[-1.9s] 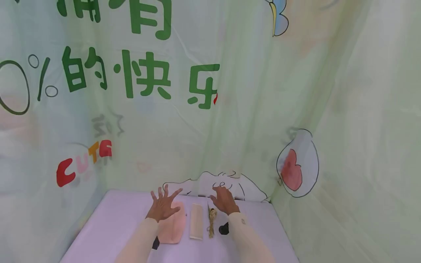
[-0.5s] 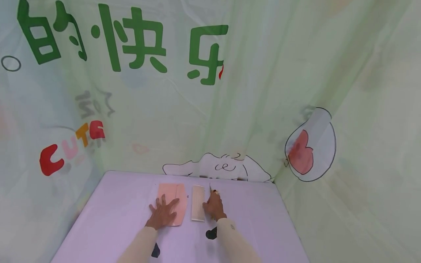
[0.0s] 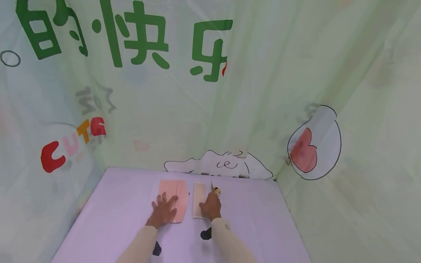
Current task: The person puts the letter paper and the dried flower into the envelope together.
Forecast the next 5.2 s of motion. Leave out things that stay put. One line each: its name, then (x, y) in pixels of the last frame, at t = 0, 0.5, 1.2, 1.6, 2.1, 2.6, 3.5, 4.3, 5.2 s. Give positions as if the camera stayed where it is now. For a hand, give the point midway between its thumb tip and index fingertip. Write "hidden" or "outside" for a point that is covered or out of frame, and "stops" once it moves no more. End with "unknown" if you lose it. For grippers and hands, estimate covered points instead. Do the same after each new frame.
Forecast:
folded cream letter paper: (199, 200) (199, 200) (199, 199) (199, 194) (189, 195) (183, 199) (181, 200) (179, 199) hidden
right hand: (213, 202) (215, 204) (218, 200) (215, 197) (205, 198) (201, 203) (196, 203) (193, 202) (188, 202)

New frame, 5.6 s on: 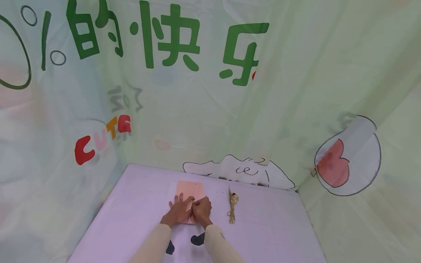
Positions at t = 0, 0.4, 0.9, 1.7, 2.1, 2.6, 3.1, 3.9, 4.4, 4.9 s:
right hand: (204, 204) (203, 203) (205, 204) (231, 196) (239, 197) (245, 205) stops

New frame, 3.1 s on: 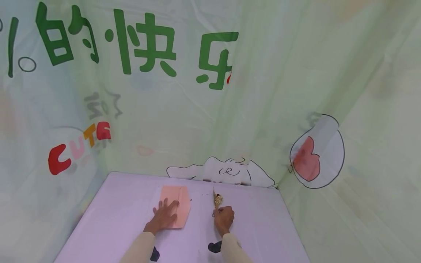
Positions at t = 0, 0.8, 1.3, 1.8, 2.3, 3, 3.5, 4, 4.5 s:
small dried flower bouquet: (218, 204) (217, 204) (217, 204) (218, 202) (212, 198) (196, 197) (186, 199) (184, 200) (181, 201)
right hand: (227, 209) (227, 210) (227, 209) (228, 207) (222, 202) (206, 201) (197, 201) (195, 204) (191, 204)

